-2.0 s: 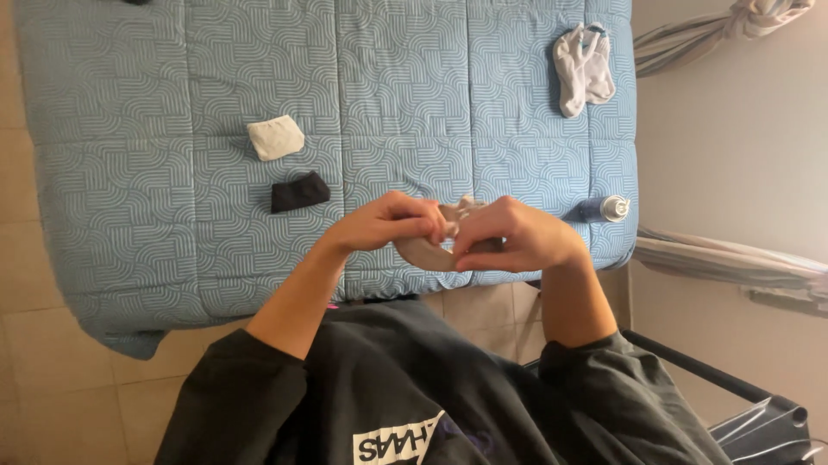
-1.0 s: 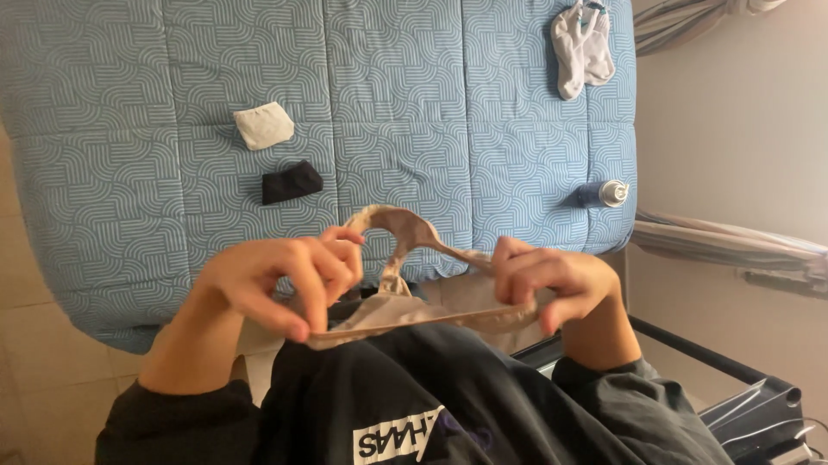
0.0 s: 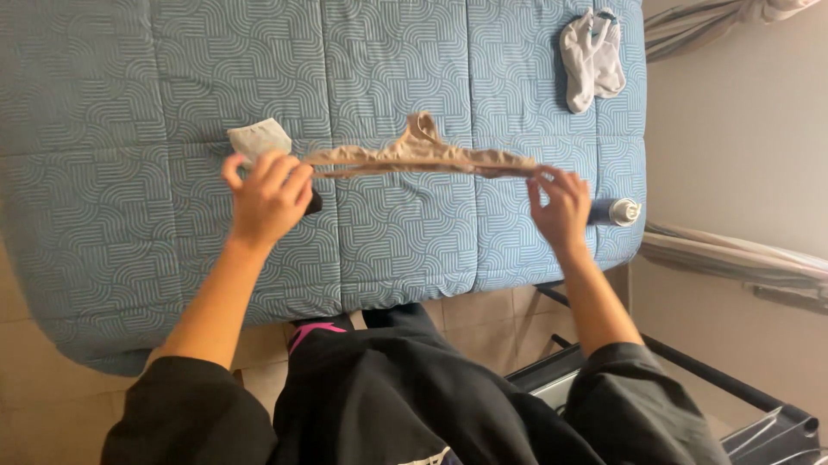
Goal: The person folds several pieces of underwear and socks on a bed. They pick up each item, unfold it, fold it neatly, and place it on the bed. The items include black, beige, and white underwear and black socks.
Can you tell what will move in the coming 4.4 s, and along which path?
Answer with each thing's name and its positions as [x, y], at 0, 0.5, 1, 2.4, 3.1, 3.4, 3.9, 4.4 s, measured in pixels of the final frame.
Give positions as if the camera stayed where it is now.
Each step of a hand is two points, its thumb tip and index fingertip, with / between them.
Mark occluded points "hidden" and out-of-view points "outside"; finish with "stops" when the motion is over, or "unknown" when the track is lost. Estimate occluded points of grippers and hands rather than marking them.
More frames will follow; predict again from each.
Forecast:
beige thong underwear: [420, 150] [426, 202] [425, 202] [426, 193] [409, 168] [403, 170] [410, 175] [409, 218]
left hand: [306, 175]/[308, 172] [350, 265]/[359, 239] [366, 225]/[366, 218] [388, 217]/[389, 221] [369, 170]/[375, 182] [319, 155]/[325, 166] [323, 140]/[318, 157] [359, 225]/[358, 223]
right hand: [533, 180]/[533, 182] [491, 242]/[494, 246] [479, 233]/[483, 231] [416, 223]/[415, 224] [399, 173]/[406, 156] [464, 168]/[457, 161] [466, 227]/[459, 221] [434, 186]/[428, 174]

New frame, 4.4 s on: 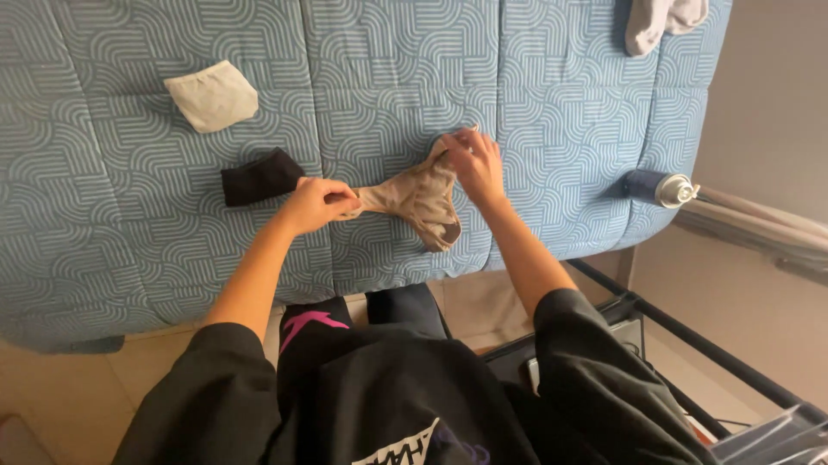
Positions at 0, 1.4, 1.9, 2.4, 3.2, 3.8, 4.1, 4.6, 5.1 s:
beige thong underwear: [419, 196] [419, 188] [431, 165] [432, 154] stops
left hand: [358, 205]/[357, 203] [345, 202]/[343, 206] [347, 153]/[338, 152] [351, 131]/[340, 141] [354, 140]/[340, 141] [352, 137]/[329, 116] [416, 195]/[436, 168] [427, 220]/[438, 186] [420, 208]/[421, 198]
right hand: [451, 153]/[444, 138] [487, 134]/[486, 128] [525, 132]/[529, 127] [516, 114]/[518, 119] [448, 227]/[451, 227] [447, 214]/[437, 213] [445, 198]/[456, 177] [443, 211]/[442, 193] [440, 184]/[440, 179]

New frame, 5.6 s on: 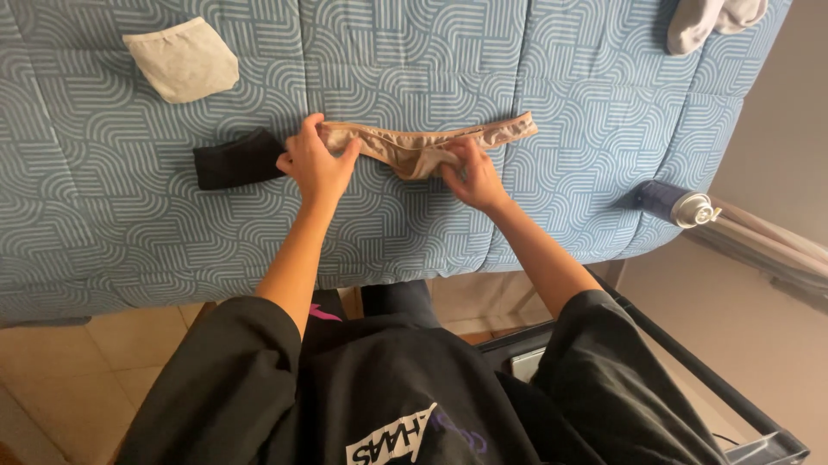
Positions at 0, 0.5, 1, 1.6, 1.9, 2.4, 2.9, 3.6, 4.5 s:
beige thong underwear: [419, 151] [451, 140] [452, 144] [427, 149] [415, 142] [205, 69] [180, 56] stops
left hand: [359, 143]/[320, 119] [455, 163]/[438, 144] [452, 198]/[461, 159] [383, 265]/[393, 252] [339, 266]/[337, 237] [166, 62]/[164, 80] [126, 36]/[118, 34] unknown
right hand: [442, 166]/[446, 152] [434, 152]/[440, 160] [509, 126]/[514, 136] [376, 170]/[417, 147] [406, 156]/[416, 153] [239, 51]/[251, 36] [163, 76]/[133, 29] [186, 12]/outside outside

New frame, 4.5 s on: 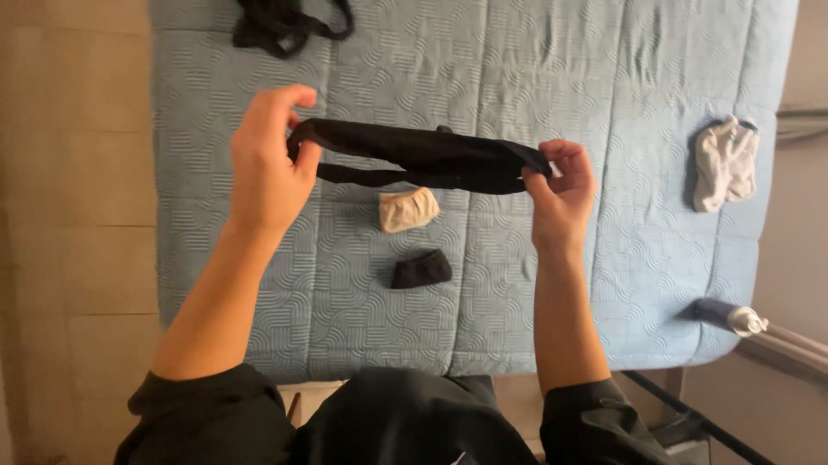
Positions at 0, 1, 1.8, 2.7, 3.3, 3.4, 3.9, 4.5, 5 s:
black thong underwear: [433, 155] [605, 243] [540, 253] [621, 289] [635, 238] [645, 257] [571, 248] [588, 255] [581, 297]
left hand: [303, 134]/[311, 101] [543, 260]/[529, 277] [519, 265]/[497, 254] [599, 283]/[613, 276] [600, 257]/[619, 251] [624, 276]/[643, 265] [539, 238]/[552, 233] [516, 219]/[526, 215] [625, 351]/[627, 357]
right hand: [525, 171]/[545, 154] [681, 233]/[686, 238] [542, 280]/[539, 277] [691, 264]/[696, 264] [657, 248]/[674, 234] [592, 276]/[594, 260] [576, 267]/[565, 258] [633, 299]/[626, 298] [620, 339]/[600, 322]

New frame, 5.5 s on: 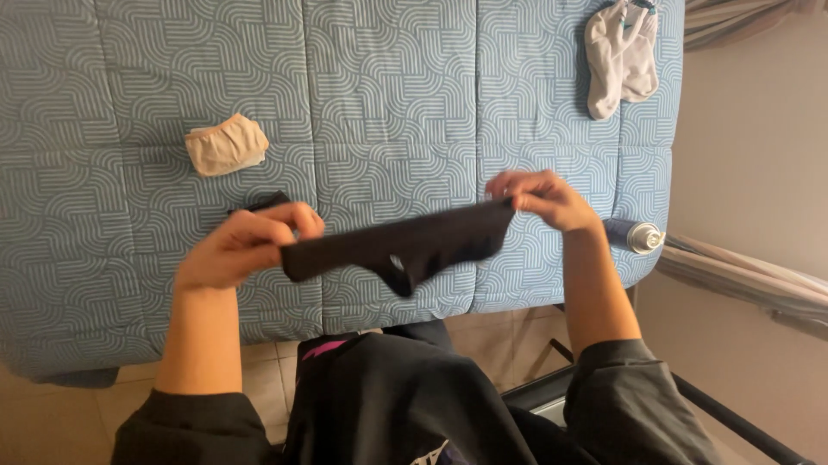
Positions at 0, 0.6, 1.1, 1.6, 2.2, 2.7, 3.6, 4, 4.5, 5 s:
black thong underwear: [408, 245] [444, 271] [421, 291] [399, 138] [406, 168] [402, 153] [395, 188] [416, 181] [424, 183] [409, 183]
left hand: [294, 258]/[296, 276] [294, 336]/[287, 341] [202, 301]/[190, 298] [315, 192]/[318, 199] [371, 235]/[372, 236] [427, 208]/[416, 165] [362, 221]/[337, 217] [415, 199]/[402, 193] [420, 221]/[426, 188] [379, 266]/[388, 255]
right hand: [505, 202]/[507, 212] [566, 174]/[572, 164] [692, 313]/[674, 304] [505, 181]/[501, 167] [452, 193]/[459, 180] [424, 149]/[429, 125] [414, 185]/[420, 170] [424, 205]/[406, 181] [464, 181]/[471, 184] [411, 209]/[399, 184]

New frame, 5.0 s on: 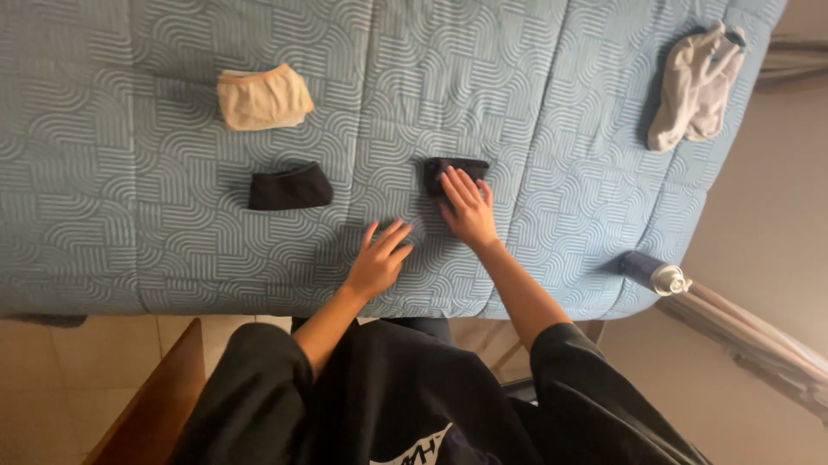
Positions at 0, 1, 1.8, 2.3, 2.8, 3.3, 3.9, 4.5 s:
black thong underwear: [454, 174] [273, 179] [281, 177] stops
black thong underwear: hidden hidden outside outside [264, 16] [465, 145] [498, 165] [456, 182]
left hand: [401, 253]/[413, 244] [268, 193]/[261, 183] outside unknown
right hand: [445, 200]/[441, 172] [268, 195]/[251, 177] [274, 179]/[286, 147] outside [342, 22]/outside [619, 126]/[607, 118] [706, 192]/[748, 125] [517, 190]/[504, 202]

